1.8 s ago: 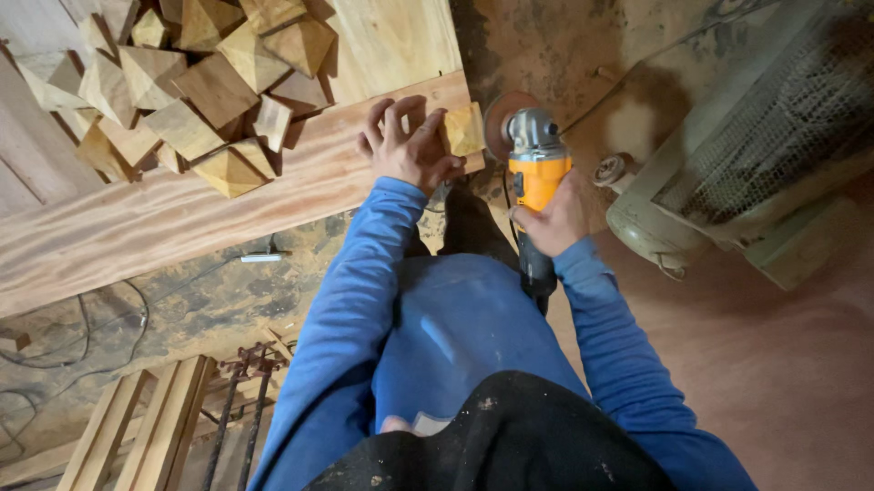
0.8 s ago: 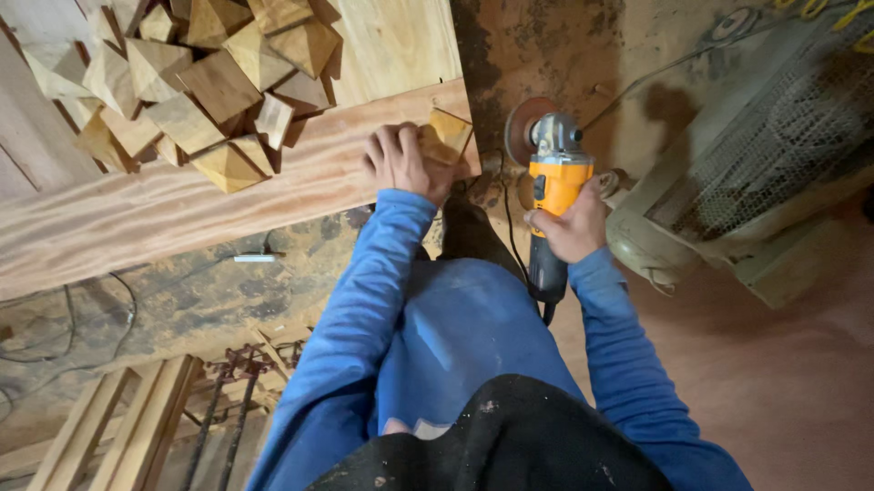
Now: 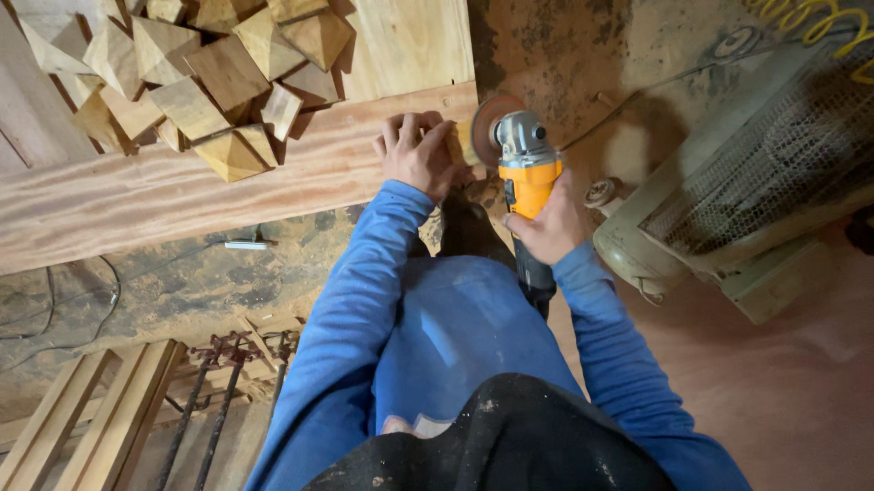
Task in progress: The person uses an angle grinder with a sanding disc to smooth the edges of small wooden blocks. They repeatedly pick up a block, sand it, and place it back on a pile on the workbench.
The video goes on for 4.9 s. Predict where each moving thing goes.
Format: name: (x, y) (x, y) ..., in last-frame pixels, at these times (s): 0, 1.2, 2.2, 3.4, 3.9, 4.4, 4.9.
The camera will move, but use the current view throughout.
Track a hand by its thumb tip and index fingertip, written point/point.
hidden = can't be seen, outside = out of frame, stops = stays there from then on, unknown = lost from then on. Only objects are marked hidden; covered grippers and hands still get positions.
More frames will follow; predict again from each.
orange angle grinder: (531, 188) (549, 197) (564, 197) (533, 184) (521, 192) (552, 200) (540, 199)
left hand: (458, 166)/(451, 122) (460, 171)/(452, 125) (462, 165)/(427, 134) (446, 175)/(435, 125) (445, 175)/(437, 125) (434, 164)/(412, 111) (447, 179)/(437, 132)
right hand: (508, 216)/(543, 171) (521, 220)/(555, 184) (539, 219)/(573, 183) (511, 207)/(547, 170) (503, 216)/(538, 177) (528, 222)/(562, 187) (518, 224)/(557, 190)

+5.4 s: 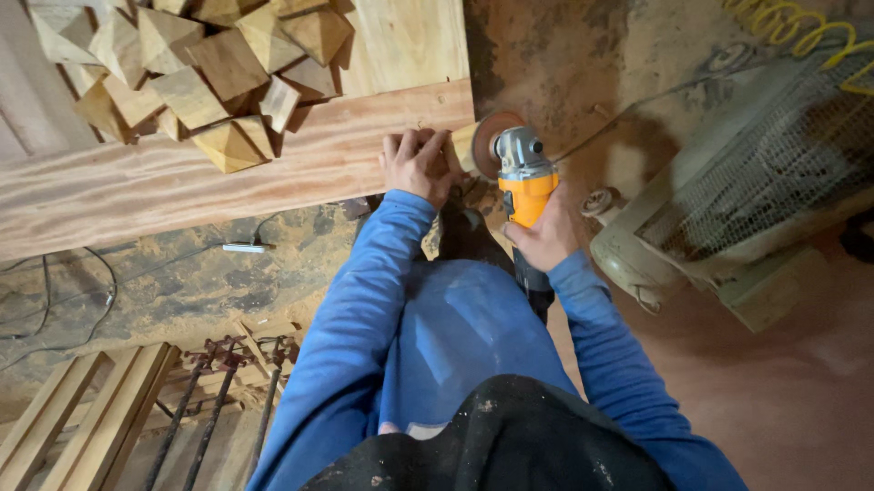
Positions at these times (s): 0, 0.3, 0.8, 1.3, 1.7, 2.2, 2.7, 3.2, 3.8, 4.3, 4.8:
orange angle grinder: (529, 200) (542, 201) (535, 199) (543, 204) (537, 192) (540, 203) (540, 225) (550, 233) (541, 192) (541, 198) (542, 222)
right hand: (509, 225)/(545, 185) (518, 224)/(560, 198) (511, 221)/(549, 191) (546, 212)/(521, 199) (541, 199)/(519, 191) (542, 208)/(518, 200) (541, 231)/(516, 218) (553, 238)/(529, 232) (545, 199)/(523, 193) (546, 205)/(521, 199) (544, 228)/(521, 219)

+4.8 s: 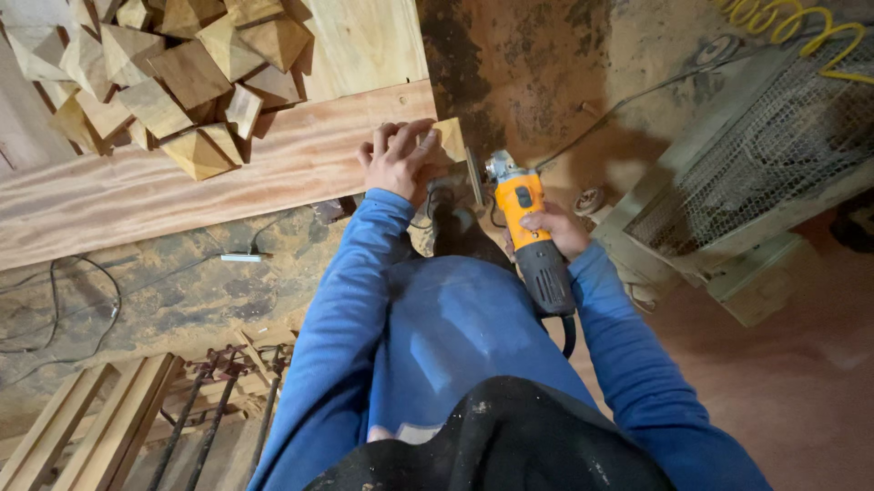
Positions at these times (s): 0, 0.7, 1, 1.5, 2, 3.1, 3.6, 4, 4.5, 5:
orange angle grinder: (526, 217) (534, 209) (520, 189) (519, 196) (522, 219) (525, 193) (514, 184) (514, 198) (525, 227) (540, 216)
yellowish wooden pyramid block: (445, 142) (438, 148) (442, 146) (444, 145) (441, 145) (426, 146) (435, 147) (436, 149) (433, 149) (422, 145)
left hand: (446, 170)/(437, 134) (424, 172)/(427, 131) (436, 169)/(428, 134) (435, 171)/(432, 134) (438, 170)/(431, 133) (435, 173)/(404, 132) (431, 179)/(426, 136) (435, 176)/(426, 135) (435, 178)/(426, 136) (433, 165)/(396, 132)
right hand: (528, 222)/(506, 215) (535, 213)/(513, 209) (523, 193)/(502, 190) (523, 204)/(499, 197) (524, 224)/(502, 214) (529, 199)/(510, 190) (515, 192)/(496, 186) (517, 205)/(495, 195) (525, 231)/(506, 222) (542, 222)/(521, 215)

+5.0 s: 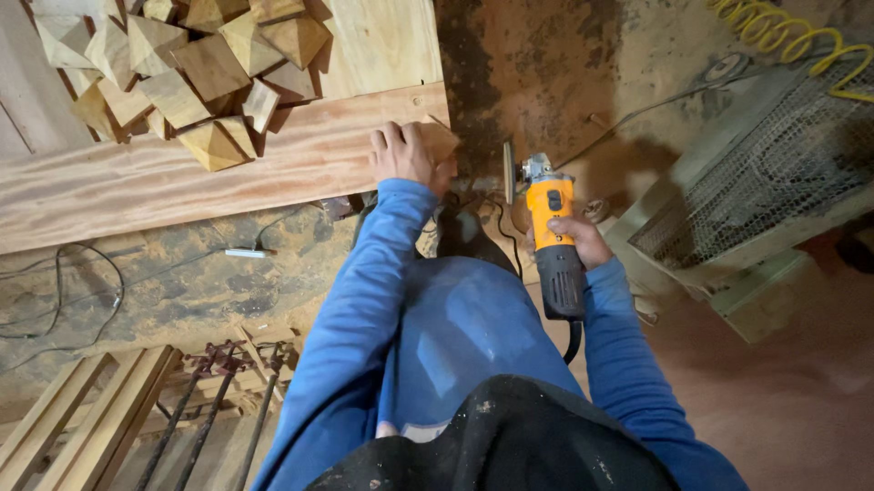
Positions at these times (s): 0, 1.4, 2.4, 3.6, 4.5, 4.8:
orange angle grinder: (552, 220) (541, 201) (567, 235) (507, 200) stops
yellowish wooden pyramid block: (437, 143) outside hidden hidden hidden hidden
pale wooden pyramid block: hidden outside outside (434, 151) stops
left hand: (447, 164)/(412, 129) outside/(231, 18) (212, 6)/outside (426, 183)/(420, 135) stops
right hand: (554, 225)/(532, 218) (546, 199)/(519, 204) (568, 242)/(556, 219) (489, 223)/(520, 190) stops

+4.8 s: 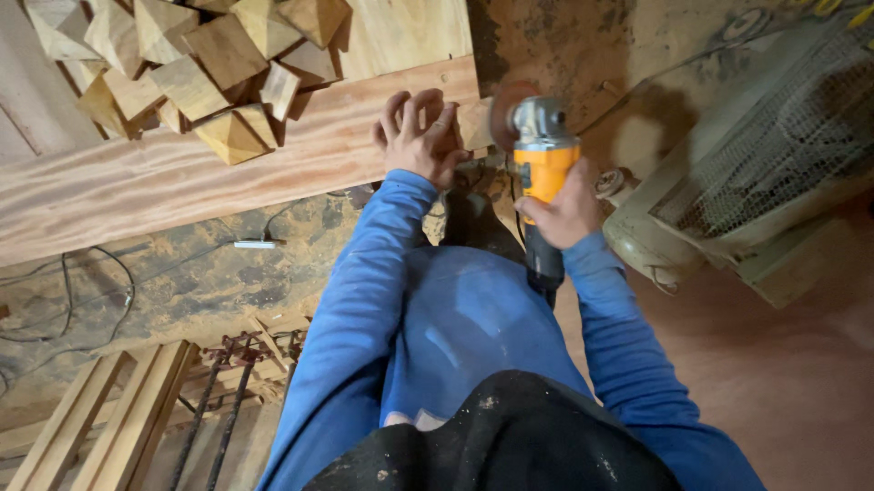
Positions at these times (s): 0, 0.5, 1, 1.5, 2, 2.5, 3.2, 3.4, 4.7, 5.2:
orange angle grinder: (545, 175) (554, 174) (548, 178) (571, 180) (553, 170) (548, 166) (545, 174) (546, 181) (569, 176) (558, 172)
pale wooden pyramid block: (474, 124) (478, 125) (477, 128) (454, 127) (477, 124) (481, 125) (485, 123) (486, 123) (469, 119) (479, 130)
left hand: (463, 158)/(453, 108) (464, 160)/(454, 108) (462, 161)/(455, 108) (445, 151)/(428, 119) (467, 148)/(454, 107) (471, 158)/(463, 107) (474, 156)/(467, 105) (474, 158)/(463, 108) (487, 150)/(441, 114) (466, 164)/(452, 117)
right hand: (523, 201)/(561, 162) (530, 198)/(569, 165) (526, 200)/(565, 171) (548, 200)/(585, 173) (532, 196)/(568, 166) (527, 192)/(565, 159) (523, 201)/(558, 169) (524, 202)/(569, 165) (543, 196)/(585, 175) (536, 197)/(576, 166)

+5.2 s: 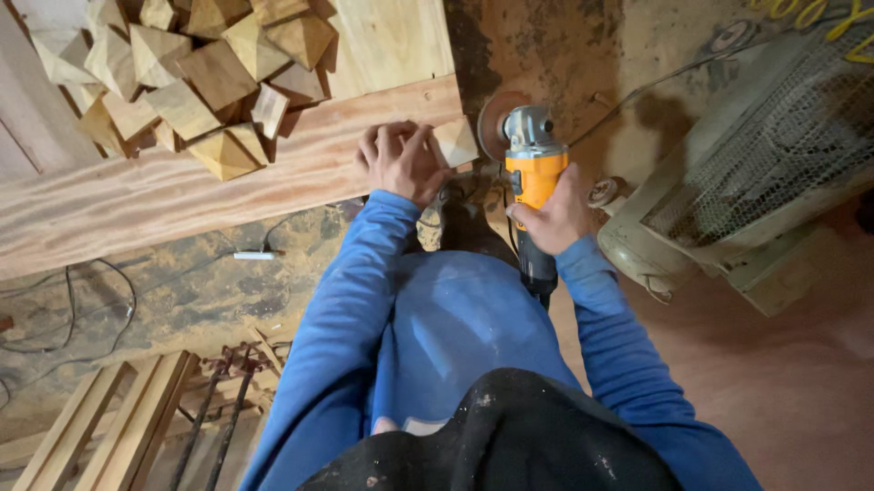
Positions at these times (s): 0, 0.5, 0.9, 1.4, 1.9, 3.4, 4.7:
orange angle grinder: (535, 181) (519, 181) (530, 187) (518, 185) (549, 182) (529, 177) (537, 188)
pale wooden pyramid block: (455, 142) (452, 142) (459, 139) (454, 142) (433, 136) (460, 132) (453, 136)
left hand: (445, 175)/(428, 130) (451, 173)/(434, 126) (452, 175)/(435, 126) (449, 173)/(433, 125) (437, 155)/(398, 103) (448, 167)/(436, 120) (446, 163)/(427, 118)
right hand: (515, 206)/(553, 175) (499, 207)/(532, 162) (509, 207)/(545, 177) (498, 211)/(537, 171) (525, 201)/(560, 174) (506, 202)/(544, 168) (515, 213)/(547, 174)

